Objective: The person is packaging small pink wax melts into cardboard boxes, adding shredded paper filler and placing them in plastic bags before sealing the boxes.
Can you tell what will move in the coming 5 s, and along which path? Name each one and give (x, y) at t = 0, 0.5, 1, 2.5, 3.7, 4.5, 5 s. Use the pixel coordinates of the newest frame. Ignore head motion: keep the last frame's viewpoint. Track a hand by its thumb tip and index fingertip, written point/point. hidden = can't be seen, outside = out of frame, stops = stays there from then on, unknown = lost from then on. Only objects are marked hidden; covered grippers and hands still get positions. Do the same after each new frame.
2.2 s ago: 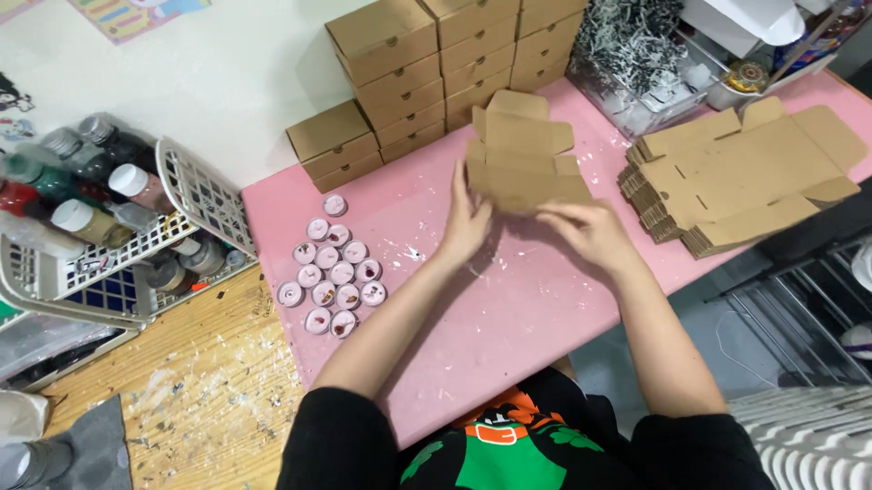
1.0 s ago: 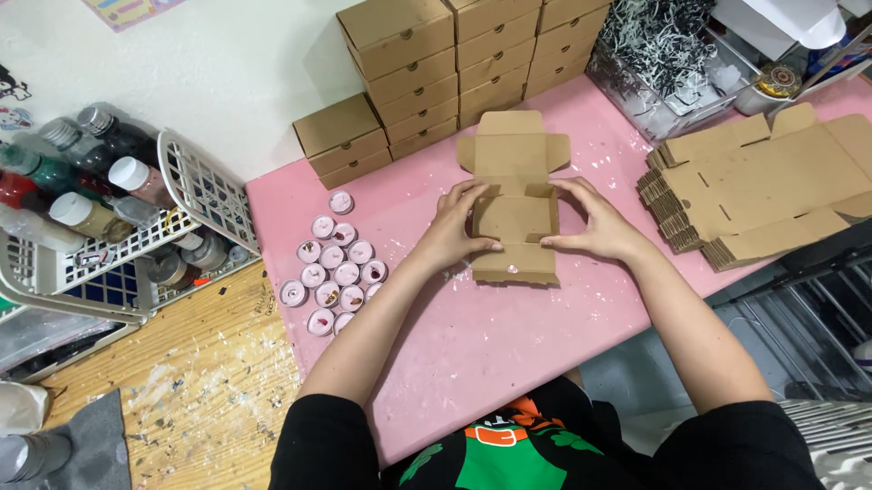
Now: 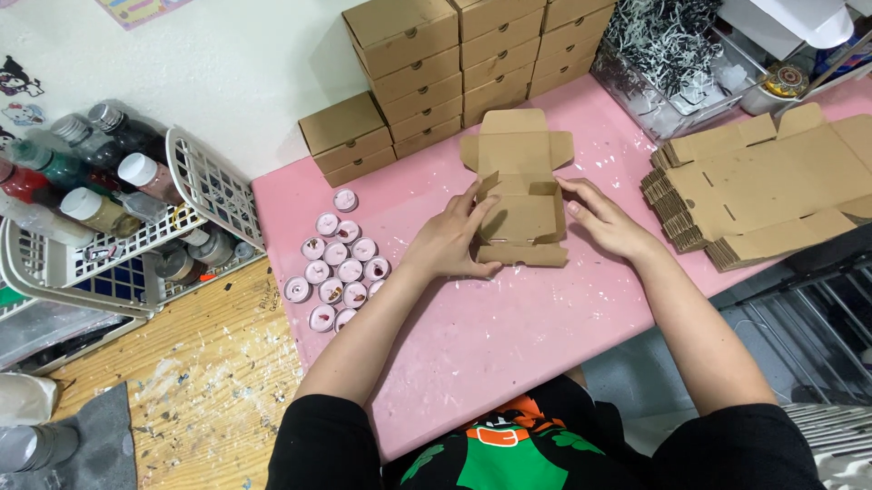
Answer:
brown cardboard folding box: (519, 204) (521, 204) (521, 204) (521, 189) (535, 188) (521, 194) (521, 194)
clump of black and white shredded paper: hidden hidden hidden hidden hidden (689, 50) (656, 59)
left hand: (495, 272)/(495, 196) (490, 248)/(496, 197) (489, 239)/(482, 220) (504, 242)/(496, 224) (551, 220)/(536, 182) (687, 85)/(694, 24) (646, 52)/(656, 36)
right hand: (566, 209)/(556, 182) (554, 239)/(556, 180) (553, 242)/(556, 180) (548, 241)/(547, 228) (676, 106)/(700, 73) (688, 63)/(708, 33) (669, 97)/(681, 85)

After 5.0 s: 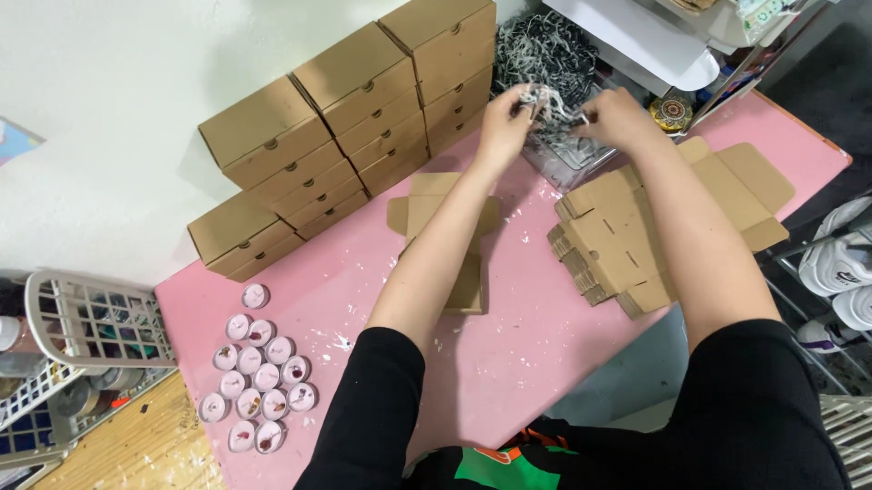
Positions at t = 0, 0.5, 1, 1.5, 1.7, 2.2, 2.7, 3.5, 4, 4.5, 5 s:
brown cardboard folding box: (450, 252) (450, 252) (450, 252) (450, 252) (450, 252) (434, 264) (429, 279) (388, 321) stops
clump of black and white shredded paper: (548, 105) (497, 98) (427, 203) (416, 306) (408, 314) (412, 308) (419, 316) (406, 303) (409, 304) (412, 307) (405, 316)
left hand: (536, 102)/(541, 86) (492, 87)/(496, 70) (448, 160)/(453, 147) (415, 279)/(426, 244) (402, 292)/(415, 254) (447, 332)/(441, 309) (419, 291)/(427, 268) (448, 306)/(443, 286) (449, 308)/(443, 289) (446, 303)/(443, 284) (449, 312)/(451, 292)
right hand: (568, 138)/(578, 124) (558, 133)/(555, 126) (499, 178)/(491, 122) (468, 276)/(453, 246) (447, 303)/(441, 261) (479, 316)/(478, 301) (476, 259)/(466, 245) (566, 177)/(570, 142) (570, 148)/(571, 132) (562, 146)/(571, 137) (577, 103)/(578, 106)

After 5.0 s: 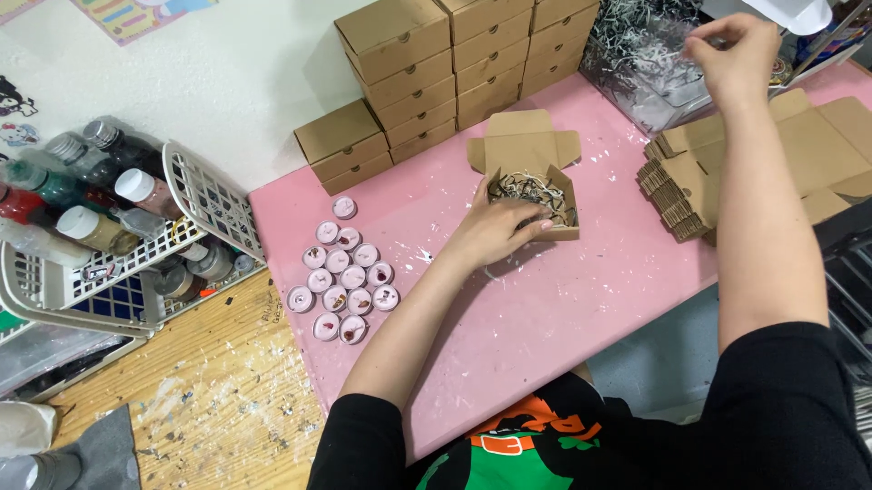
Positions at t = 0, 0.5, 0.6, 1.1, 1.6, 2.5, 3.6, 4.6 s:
clump of black and white shredded paper: (531, 197) (539, 210) (542, 210) (521, 215) stops
small clear plastic bag: (670, 75) (644, 60) (650, 51) (533, 143) (490, 125) (511, 150) (482, 221) (448, 189)
left hand: (547, 225)/(545, 213) (538, 203)/(531, 174) (537, 197)/(530, 170) (520, 162)/(503, 143) (478, 145)/(483, 147) (489, 166)/(472, 131) (494, 208)/(486, 195) (424, 170)/(415, 172)
right hand: (691, 43)/(692, 45) (678, 61)/(696, 45) (670, 75)/(680, 72) (571, 125)/(576, 118) outside (534, 153)/(535, 135) (510, 217)/(506, 202) (484, 222)/(490, 220)

